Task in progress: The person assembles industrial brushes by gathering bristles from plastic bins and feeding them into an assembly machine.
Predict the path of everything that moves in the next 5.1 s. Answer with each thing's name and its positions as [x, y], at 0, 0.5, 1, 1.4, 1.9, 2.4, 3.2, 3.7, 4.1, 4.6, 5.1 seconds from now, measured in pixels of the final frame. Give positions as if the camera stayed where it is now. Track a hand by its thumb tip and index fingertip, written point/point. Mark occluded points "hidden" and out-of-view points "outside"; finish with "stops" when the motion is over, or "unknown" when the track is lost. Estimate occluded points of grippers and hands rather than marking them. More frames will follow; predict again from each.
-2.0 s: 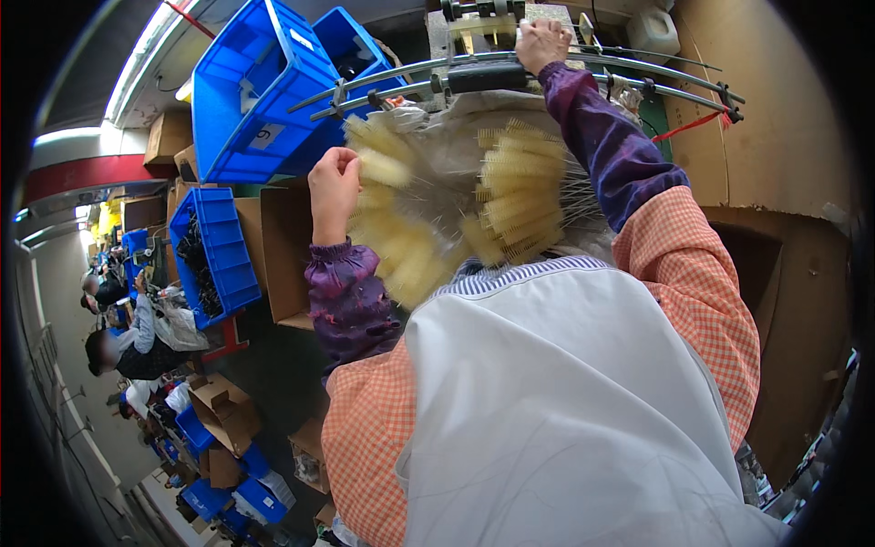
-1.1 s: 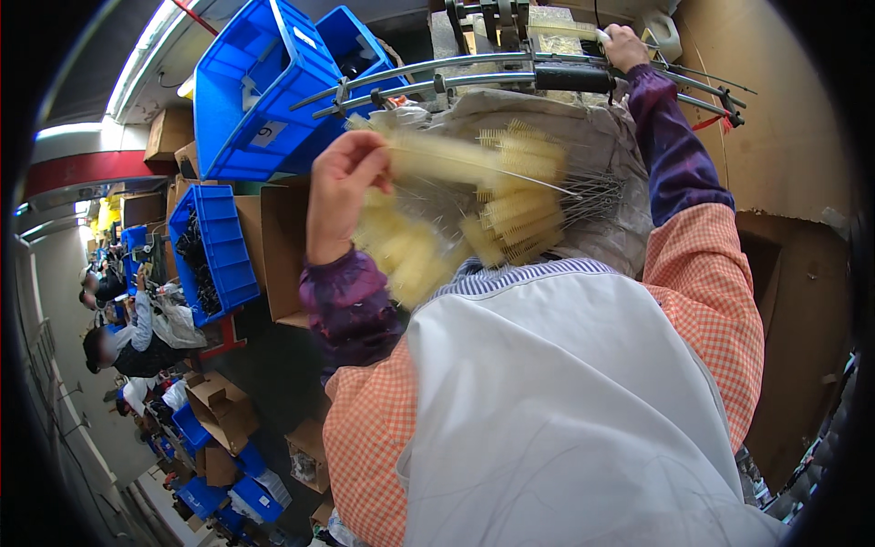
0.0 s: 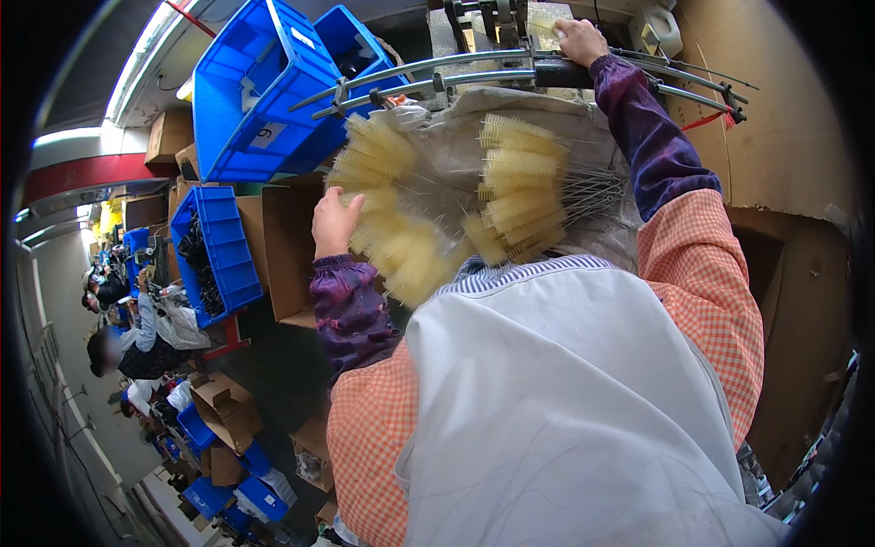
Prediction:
yellow bottle brush: [544, 23] [542, 17] [545, 23] [477, 23] [540, 23] [577, 65] [519, 134] stops
yellow bottle brush: [372, 198] [372, 198] [373, 194] [360, 188] [326, 201] [483, 170] [547, 22] [543, 24] [545, 15] [530, 23] [488, 24]
yellow bottle brush: hidden hidden hidden hidden hidden hidden hidden hidden hidden [362, 209] [325, 199]
sliding machine carriage with black grip: [567, 74] [567, 74] [558, 74] [477, 76] [551, 75] [571, 75] [571, 75] [571, 75] [571, 75] [541, 73] [494, 75]
left hand: [360, 198]/[337, 190] [361, 199]/[341, 192] [346, 195]/[341, 183] [329, 186]/[325, 173] [284, 215]/[279, 199] [419, 173]/[421, 146] [384, 212]/[364, 202] [357, 210]/[334, 203] [359, 211]/[335, 207] [330, 211]/[326, 204] [291, 197]/[286, 191]
right hand: [559, 30]/[555, 26] [554, 23]/[549, 16] [585, 37]/[587, 25] [520, 33]/[520, 24] [584, 39]/[581, 25] [625, 74]/[623, 75] [561, 29]/[558, 24] [557, 32]/[553, 28] [567, 28]/[559, 14] [571, 38]/[573, 28] [533, 37]/[534, 28]

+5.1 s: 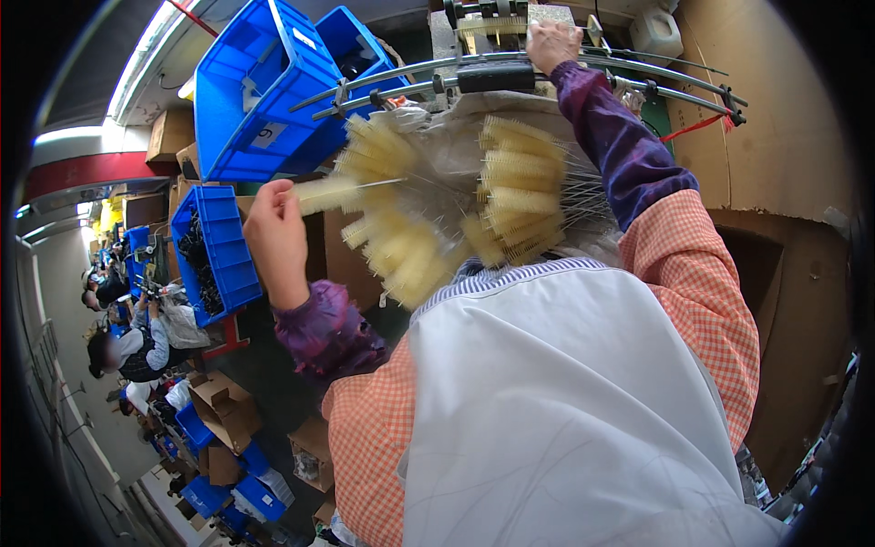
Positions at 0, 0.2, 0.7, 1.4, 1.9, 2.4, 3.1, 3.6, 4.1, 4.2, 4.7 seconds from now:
yellow bottle brush: [491, 26] [534, 26] [570, 76] [525, 173] stops
yellow bottle brush: [325, 196] [332, 192] [483, 161] [543, 28] [541, 22] [543, 28] [560, 28] [555, 26] [522, 25] [499, 25] [520, 26]
sliding machine carriage with black grip: [495, 77] [540, 75] [570, 77] [570, 77] [570, 77] [570, 77] [570, 77] [565, 77] [530, 76] [504, 76] [526, 76]
left hand: [292, 193]/[287, 188] [285, 200]/[281, 193] [428, 153]/[425, 135] [361, 207]/[333, 194] [363, 189]/[331, 178] [363, 182]/[330, 170] [359, 163]/[322, 150] [365, 165]/[337, 152] [365, 157]/[347, 149] [362, 155]/[346, 147] [334, 157]/[330, 147]
right hand: [535, 39]/[536, 31] [578, 43]/[576, 32] [616, 75]/[611, 74] [559, 34]/[557, 30] [556, 26]/[552, 23] [555, 32]/[556, 29] [598, 37]/[602, 21] [590, 39]/[599, 26] [562, 40]/[565, 31] [541, 39]/[544, 32] [564, 41]/[564, 33]

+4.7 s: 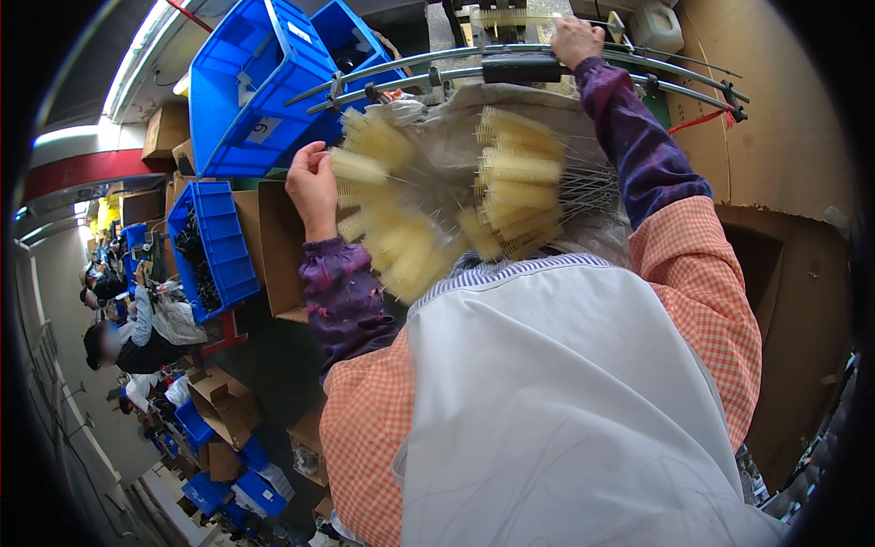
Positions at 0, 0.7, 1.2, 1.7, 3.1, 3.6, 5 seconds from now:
yellow bottle brush: [514, 18] [554, 77] hidden hidden hidden hidden hidden
yellow bottle brush: [358, 168] [406, 139] [545, 23] [539, 17] [541, 20] [540, 15] [479, 17]
pile of yellow bottle brushes: [520, 190] [520, 190] [519, 195] [517, 208] [512, 198] stops
sliding machine carriage with black grip: [521, 68] [567, 69] [567, 69] [567, 69] [567, 69] [567, 69] [483, 69]
left hand: [326, 155]/[322, 145] [340, 138]/[329, 124] [556, 171]/[523, 121] [559, 221]/[532, 178] [371, 125]/[346, 123] [373, 128]/[346, 122] [368, 125]/[354, 114]
right hand: [559, 33]/[559, 25] [608, 79]/[604, 78] [560, 27]/[558, 19] [553, 22]/[552, 15] [556, 24]/[552, 18] [552, 22]/[548, 17] [524, 28]/[527, 22]

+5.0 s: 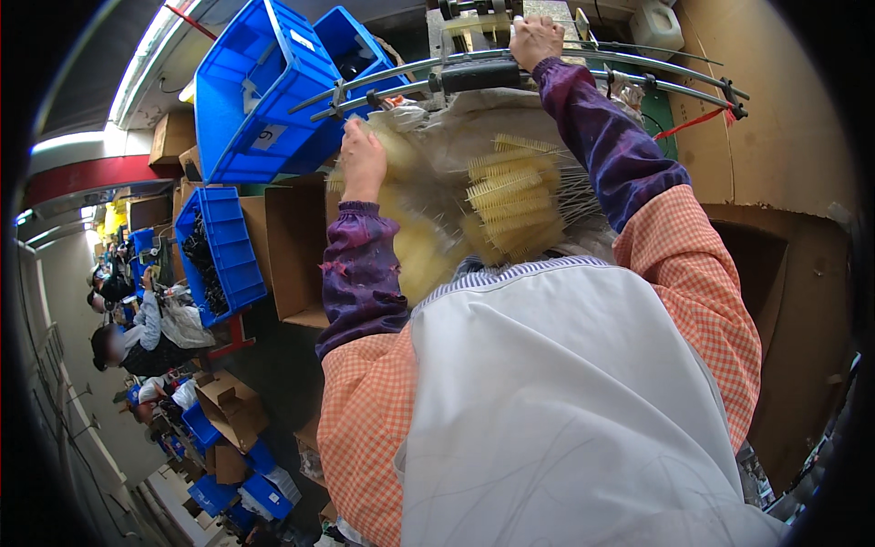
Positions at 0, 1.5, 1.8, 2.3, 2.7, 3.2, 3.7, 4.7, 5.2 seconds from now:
yellow bottle brush: [477, 23] [518, 145] [518, 145] [518, 145] [518, 145] [518, 145] [518, 145] [518, 145] hidden
yellow bottle brush: [384, 137] [545, 31] [539, 26] [537, 27] [535, 26] [549, 22] [491, 24] [558, 32] [511, 133]
yellow bottle brush: hidden hidden hidden hidden hidden hidden [399, 142] [409, 125] [533, 33]
sliding machine carriage with black grip: [481, 75] [564, 73] [564, 73] [564, 73] [564, 73] [564, 73] [500, 74] [561, 73] [561, 73]
left hand: [370, 133]/[356, 122] [423, 116]/[382, 104] [383, 134]/[349, 127] [386, 134]/[367, 128] [389, 134]/[370, 126] [389, 132]/[374, 128] [384, 126]/[382, 126] [350, 111]/[360, 104] [438, 109]/[412, 95]
right hand: [521, 33]/[523, 27] [556, 39]/[553, 30] [554, 29]/[554, 22] [555, 30]/[550, 23] [551, 30]/[547, 23] [579, 25]/[578, 11] [536, 37]/[539, 28] [603, 33]/[606, 31] [549, 43]/[545, 36]

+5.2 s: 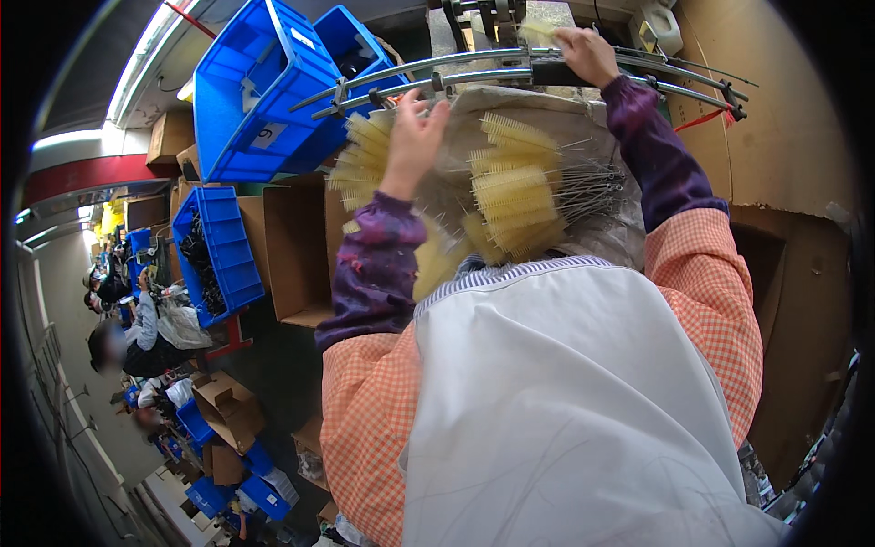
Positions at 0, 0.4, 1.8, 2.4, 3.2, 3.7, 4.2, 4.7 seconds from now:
yellow bottle brush: [540, 33] [542, 24] [512, 23] [522, 23] [521, 83] [518, 130] stops
yellow bottle brush: hidden hidden [391, 150] [374, 150] [515, 112] [540, 26] [542, 14] [547, 23]
sliding machine carriage with black grip: [567, 72] [567, 72] [524, 71] [528, 73] [566, 72] [566, 72] [566, 72] [558, 72]
left hand: [445, 105]/[419, 91] [378, 136]/[346, 131] [370, 138]/[353, 127] [341, 136]/[330, 119] [482, 109]/[468, 86] [384, 206]/[362, 190] [388, 222]/[365, 208] [362, 219]/[358, 207]
right hand: [558, 42]/[553, 36] [559, 29]/[557, 25] [558, 37]/[560, 28] [563, 37]/[563, 26] [551, 109]/[529, 106] [549, 28]/[550, 24] [552, 23]/[544, 16] [585, 36]/[587, 25]

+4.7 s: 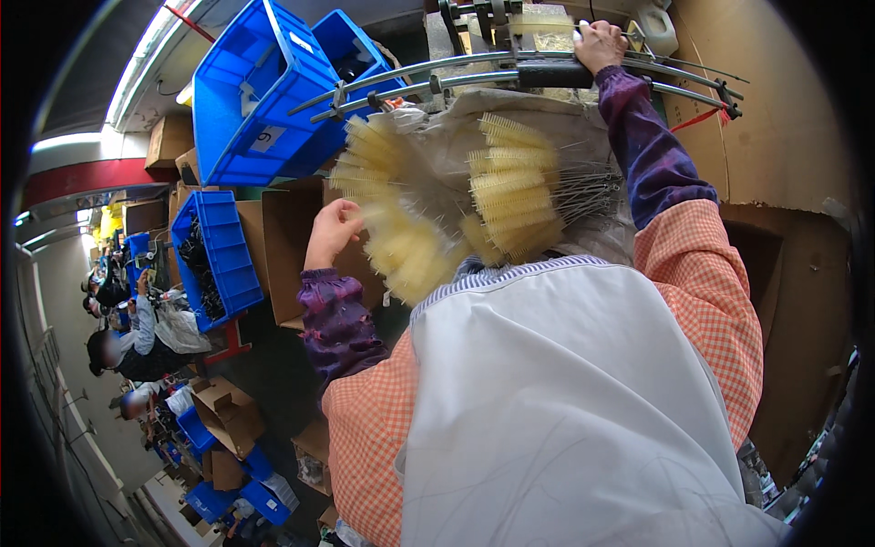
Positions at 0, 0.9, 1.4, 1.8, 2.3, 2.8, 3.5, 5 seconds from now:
yellow bottle brush: [541, 25] [538, 24] [555, 35] [554, 87] [530, 158] [530, 158] [530, 158] hidden
yellow bottle brush: [379, 216] [350, 207] [512, 160] [512, 165] [545, 30] [538, 27] [556, 25] [566, 34]
yellow bottle brush: hidden hidden hidden hidden hidden [393, 227] [413, 237] [497, 167]
left hand: [361, 223]/[356, 211] [311, 222]/[307, 208] [466, 165]/[465, 149] [467, 169]/[466, 153] [410, 207]/[381, 180] [382, 241]/[374, 224] [385, 251]/[382, 236] [454, 184]/[453, 166]
right hand: [579, 37]/[582, 26] [584, 35]/[582, 24] [606, 50]/[606, 46] [610, 78]/[606, 80] [558, 34]/[554, 28] [548, 32]/[545, 27] [585, 30]/[587, 15] [610, 38]/[613, 37]

